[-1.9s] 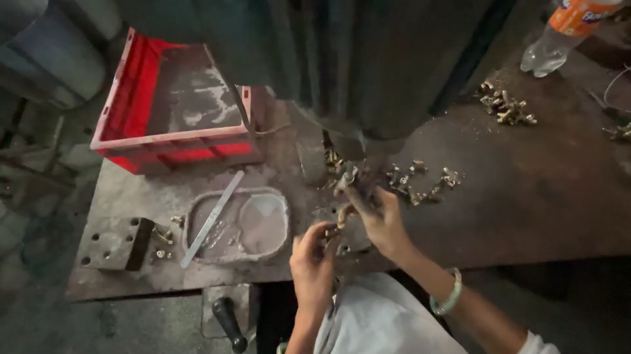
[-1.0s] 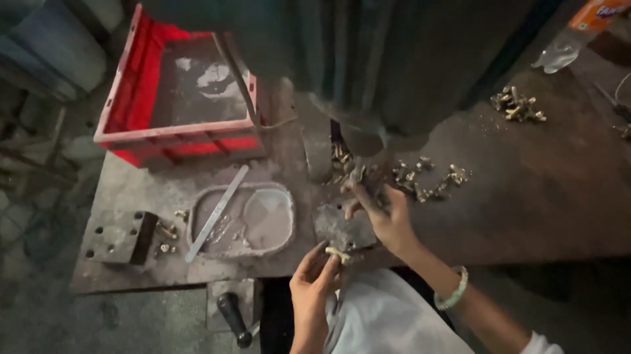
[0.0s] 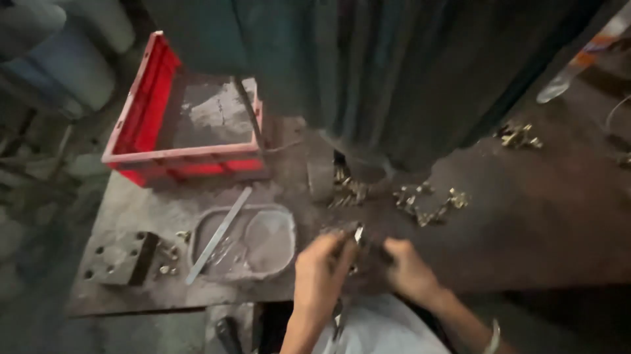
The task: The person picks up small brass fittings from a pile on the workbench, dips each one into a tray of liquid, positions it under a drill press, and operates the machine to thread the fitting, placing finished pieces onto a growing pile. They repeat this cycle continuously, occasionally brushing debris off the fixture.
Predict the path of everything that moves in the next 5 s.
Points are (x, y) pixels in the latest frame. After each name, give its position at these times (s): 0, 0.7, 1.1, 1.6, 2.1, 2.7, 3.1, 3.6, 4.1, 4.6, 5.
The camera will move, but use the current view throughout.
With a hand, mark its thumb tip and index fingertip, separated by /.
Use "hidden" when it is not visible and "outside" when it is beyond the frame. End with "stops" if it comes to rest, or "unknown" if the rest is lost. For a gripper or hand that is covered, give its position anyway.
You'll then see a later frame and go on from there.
large pile of brass fittings: (519, 137) (519, 137) (519, 137) (507, 85) (473, 95) (451, 109) (439, 113) (425, 136) (462, 175) (470, 170) (469, 185)
small pile of brass fittings: (429, 204) (429, 204) (452, 187) (457, 172) (461, 170) (475, 173) (479, 165) (471, 164) hidden hidden hidden
left hand: (344, 237)/(338, 221) (390, 273)/(395, 256) (478, 213)/(487, 191) (470, 202)/(475, 183) (473, 200)/(480, 180) (490, 208)/(476, 161) (491, 204)/(478, 165) (486, 206)/(472, 167) (490, 198)/(463, 153) (486, 202)/(459, 158) (479, 135)/(449, 121)
right hand: (374, 262)/(379, 247) (519, 202)/(527, 202) (564, 146)/(587, 153) (523, 95)/(528, 107) (472, 98)/(492, 103) (522, 115)/(516, 115) (462, 84)/(479, 86) (416, 119)/(434, 101) (458, 153)/(453, 155) (526, 122)/(527, 117) (527, 161)/(526, 156)

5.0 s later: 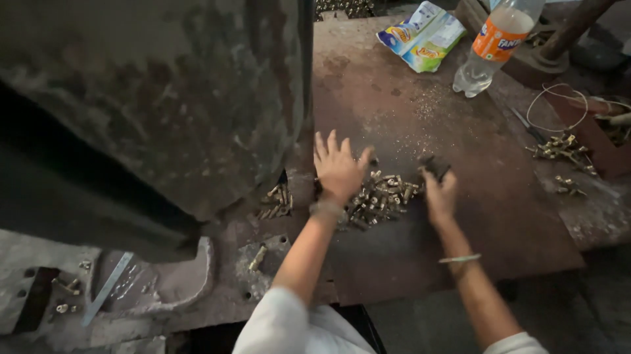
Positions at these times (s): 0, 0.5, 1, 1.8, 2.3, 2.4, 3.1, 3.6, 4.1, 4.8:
large pile of brass fittings: (377, 195) (369, 205) (368, 230) (366, 228) (359, 225) stops
small brass pin: hidden hidden hidden hidden (341, 286) (336, 283) (313, 271) (313, 271) (313, 271) hidden
left hand: (371, 149)/(345, 135) (380, 186)/(365, 168) (369, 196)/(363, 186) (367, 177)/(366, 160) (320, 272)/(336, 269) (303, 234)/(325, 227) outside/(269, 353) outside unknown
right hand: (424, 169)/(424, 163) (400, 187)/(399, 180) (412, 208)/(413, 200) (419, 203)/(423, 197) (364, 302)/(366, 291) (391, 293)/(396, 279) (343, 332)/(353, 316) (346, 330)/(351, 322) (385, 352)/(384, 338) (333, 264)/(353, 263)

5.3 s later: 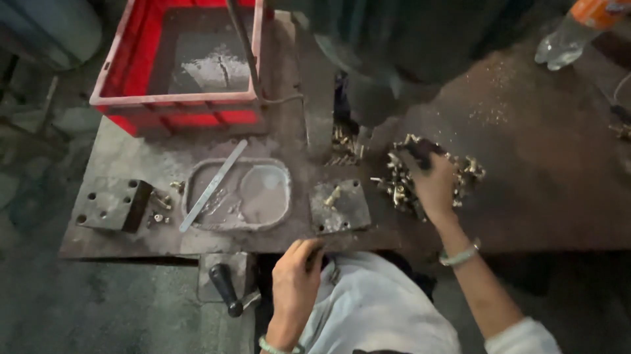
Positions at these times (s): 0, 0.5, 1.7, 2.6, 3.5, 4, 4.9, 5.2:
brass T-shaped fitting: hidden (399, 196) (342, 225) (308, 199) (365, 147) (361, 142) (353, 148) (358, 141)
left hand: (323, 253)/(321, 244) (331, 283)/(331, 279) (266, 204)/(269, 201) (287, 201)/(289, 187) (344, 177)/(332, 145) (362, 199)/(359, 180) (370, 231)/(365, 217) (378, 229)/(377, 213)
right hand: (402, 157)/(412, 156) (426, 185)/(418, 182) (350, 222)/(338, 225) (317, 213)/(324, 211) (367, 165)/(362, 162) (360, 160)/(355, 156) (362, 158)/(359, 155) (370, 156)/(361, 152)

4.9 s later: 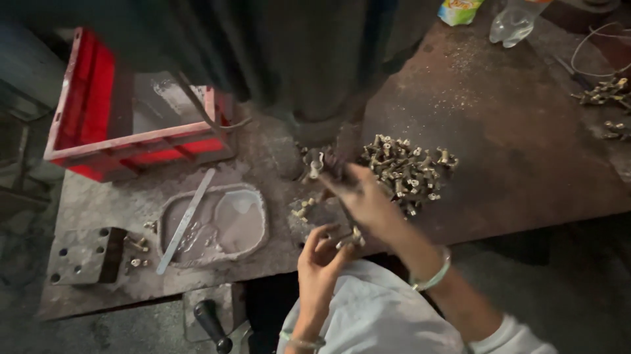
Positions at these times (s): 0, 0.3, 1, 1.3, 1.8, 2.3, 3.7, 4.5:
brass T-shaped fitting: (351, 239) (353, 236) (342, 219) (340, 225) (321, 234) (321, 226) stops
small brass pin: hidden (361, 202) (361, 202) (361, 202) (361, 202) (390, 236) (278, 236) hidden
left hand: (347, 246)/(341, 232) (348, 246)/(344, 229) (335, 239)/(338, 220) (330, 246)/(334, 222) (323, 241)/(316, 216) (383, 254)/(383, 240) (275, 248)/(274, 238) (303, 251)/(295, 244)

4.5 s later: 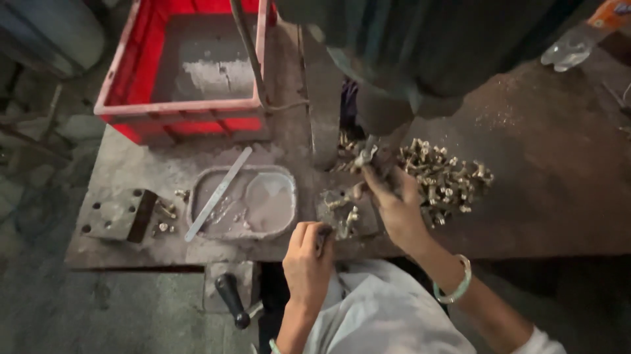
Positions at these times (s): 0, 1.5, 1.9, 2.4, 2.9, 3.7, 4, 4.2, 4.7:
brass T-shaped fitting: (337, 203) hidden hidden hidden (330, 204) (330, 222) (327, 215) (329, 170) hidden
brass T-shaped fitting: (365, 157) (361, 153) (359, 160) (358, 153) (360, 153) (358, 159) (356, 160) (357, 157) (354, 197)
left hand: (331, 237)/(324, 229) (341, 211)/(340, 193) (341, 209)/(340, 198) (341, 210)/(341, 195) (328, 211)/(322, 195) (326, 226)/(317, 206) (324, 220)/(312, 200) (331, 184)/(307, 148) (342, 205)/(339, 186)
right hand: (367, 173)/(359, 167) (366, 166)/(356, 163) (363, 170)/(356, 166) (363, 168)/(354, 163) (364, 167)/(355, 164) (364, 167)/(356, 165) (364, 170)/(356, 167) (364, 174)/(356, 169) (379, 223)/(381, 209)

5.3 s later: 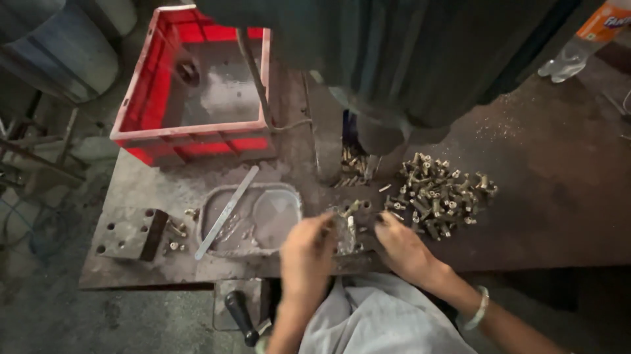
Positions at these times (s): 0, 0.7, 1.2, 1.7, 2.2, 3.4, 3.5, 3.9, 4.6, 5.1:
brass T-shaped fitting: (351, 227) (371, 167) (363, 169) (367, 167) (366, 171) stops
brass T-shaped fitting: hidden hidden hidden (411, 233) (364, 233) (353, 230) stops
small brass pin: (385, 188) (385, 188) (385, 188) (385, 188) (385, 188) hidden hidden (292, 229) hidden hidden
left hand: (329, 231)/(326, 210) (357, 196)/(358, 169) (398, 206)/(402, 195) (399, 242)/(405, 227) (360, 246)/(357, 220) (285, 231)/(288, 223) (288, 229)/(290, 222) (289, 234)/(289, 227) (347, 249)/(341, 245) (347, 221)/(344, 208)
right hand: (379, 243)/(372, 228) (369, 188)/(363, 178) (376, 181)/(367, 172) (376, 179)/(362, 175) (377, 185)/(366, 175) (367, 192)/(358, 187) stops

